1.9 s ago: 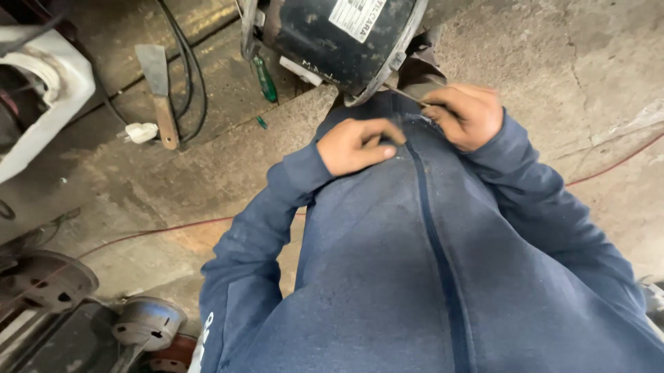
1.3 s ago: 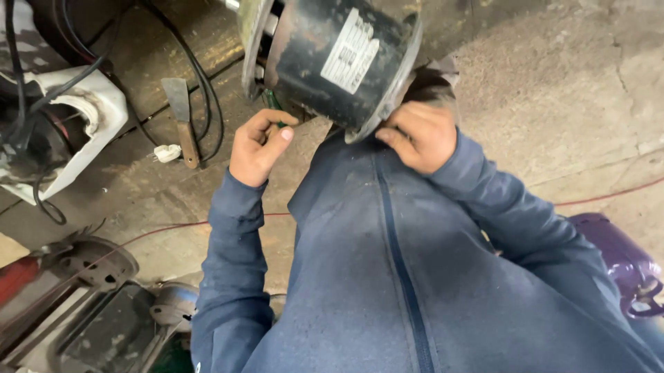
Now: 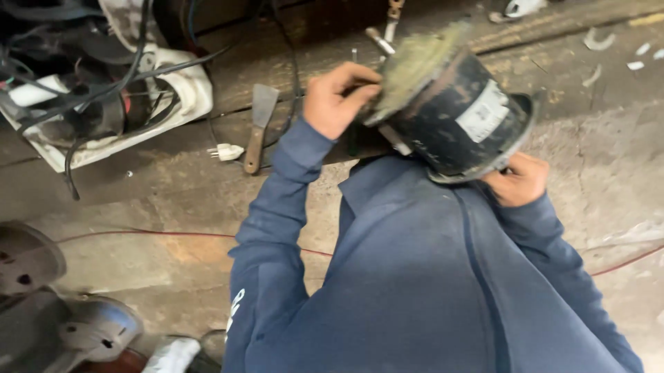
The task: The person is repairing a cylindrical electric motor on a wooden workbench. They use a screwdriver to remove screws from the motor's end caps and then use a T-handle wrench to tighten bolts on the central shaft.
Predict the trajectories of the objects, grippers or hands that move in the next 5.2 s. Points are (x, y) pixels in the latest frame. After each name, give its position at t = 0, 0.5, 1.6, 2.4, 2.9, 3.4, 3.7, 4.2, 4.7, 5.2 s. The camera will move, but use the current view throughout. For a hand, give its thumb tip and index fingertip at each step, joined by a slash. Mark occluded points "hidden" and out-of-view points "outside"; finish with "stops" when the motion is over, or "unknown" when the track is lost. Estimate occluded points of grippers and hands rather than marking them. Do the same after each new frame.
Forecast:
black cylindrical electric motor: (456, 109) (445, 105) (445, 106) (450, 105) (445, 103) (447, 101) (443, 102) (445, 101) (443, 98) (439, 98)
left hand: (374, 86)/(374, 80) (386, 96)/(384, 88) (385, 93)/(387, 89) (378, 86)/(389, 87) (379, 94)/(388, 94) (383, 79)/(386, 86) (384, 79)/(389, 83) (388, 79)/(383, 83) (385, 71)/(396, 72) (395, 75)/(386, 82)
right hand: (473, 164)/(485, 167) (475, 162)/(492, 175) (470, 165)/(485, 167) (473, 177)/(476, 178) (473, 173)/(479, 176) (473, 171)/(476, 178) (463, 174)/(462, 182) (474, 171)/(476, 173) (472, 168)/(475, 173) (464, 170)/(470, 176)

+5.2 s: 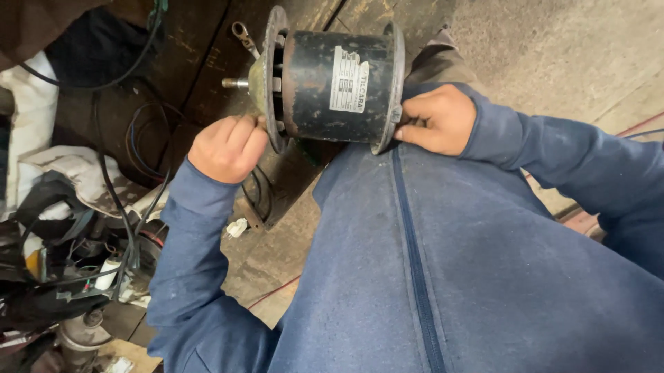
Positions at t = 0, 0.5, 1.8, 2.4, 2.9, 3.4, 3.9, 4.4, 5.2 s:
black cylindrical electric motor: (328, 86) (327, 87) (325, 91) (338, 88) outside (388, 19) (366, 17) (354, 8) (395, 11)
left hand: (258, 118)/(258, 126) (252, 126)/(256, 124) (276, 153)/(258, 144) (348, 105)/(312, 122) (370, 37)/(310, 51) (377, 85)/(336, 68) (327, 1)/outside (322, 9)/outside (324, 16)/(330, 5)
right hand: (394, 131)/(407, 128) (393, 130)/(405, 127) (347, 21)/outside (352, 56)/(322, 42) (414, 31)/outside (442, 8)/outside outside outside outside

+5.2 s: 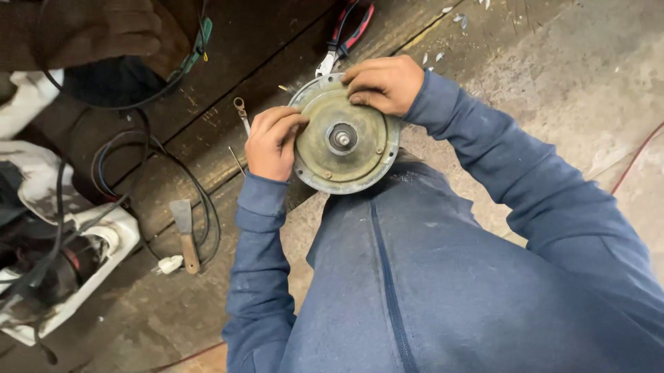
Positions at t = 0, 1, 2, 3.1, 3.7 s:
black cylindrical electric motor: (343, 135) (350, 133) (322, 112) (325, 160) (326, 155)
left hand: (300, 124)/(306, 119) (299, 125)/(305, 121) (272, 171)/(265, 163) (296, 131)/(300, 120) (296, 133)/(300, 123)
right hand: (352, 101)/(349, 93) (430, 25)/(428, 19) outside (297, 131)/(303, 109) (290, 143)/(284, 129)

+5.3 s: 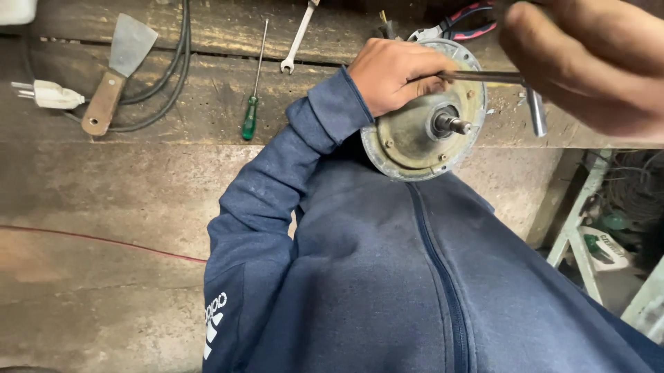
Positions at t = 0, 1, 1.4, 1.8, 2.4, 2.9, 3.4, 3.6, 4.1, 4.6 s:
black cylindrical electric motor: (420, 114) (421, 117) (416, 109) (409, 110) (407, 106) (413, 109) stops
metal T-handle wrench: (508, 78) (480, 92) (520, 176) (499, 176) (494, 185) (507, 196) (514, 193) (516, 198) (510, 195) (496, 186)
left hand: (448, 86)/(455, 75) (455, 94)/(466, 81) (481, 174)/(476, 162) (454, 169)/(450, 158) (464, 181)/(454, 168) (469, 174)/(449, 163) (478, 168)/(457, 161) (475, 182)/(461, 162) (473, 180)/(458, 162) (476, 167)/(453, 162)
right hand: (530, 54)/(529, 18) (485, 97)/(550, 102) (540, 175)/(544, 169) (528, 172)/(518, 169) (507, 210)/(510, 176) (548, 191)/(538, 172) (600, 182)/(571, 177) (523, 213)/(561, 202) (529, 217)/(546, 191) (561, 212)/(509, 198)

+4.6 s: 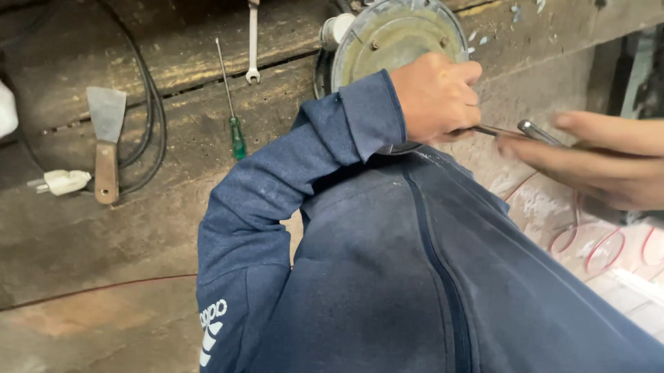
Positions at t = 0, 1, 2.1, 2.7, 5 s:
black cylindrical electric motor: (397, 73) (419, 84) (408, 87) (417, 73) (415, 84)
metal T-handle wrench: (503, 133) (529, 47) (530, 42) (520, 30) (495, 38)
left hand: (478, 118)/(452, 120) (492, 50)/(510, 41) (502, 50)/(524, 30) (490, 55)/(486, 45) (482, 47)/(480, 42)

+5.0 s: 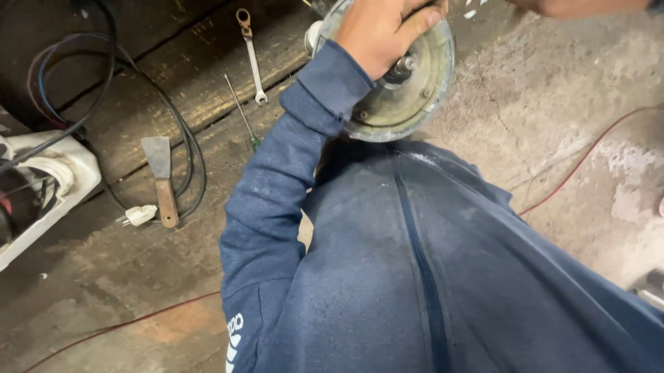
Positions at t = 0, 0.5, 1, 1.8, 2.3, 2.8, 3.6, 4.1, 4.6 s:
black cylindrical electric motor: (384, 70) (386, 68) (389, 71) (370, 90) (365, 90) (357, 88) (360, 84) (366, 82) (373, 89)
metal T-handle wrench: (448, 5) (440, 2) (453, 21) (388, 148) (379, 148) (387, 123) (369, 152) (358, 170) (361, 135)
left hand: (436, 18)/(438, 12) (438, 17)/(432, 10) (436, 21)/(446, 9) (368, 143)/(375, 136) (363, 147)/(372, 137) (371, 146)/(375, 144) (361, 148)/(374, 147) (367, 140)/(357, 140) (369, 152)/(376, 141)

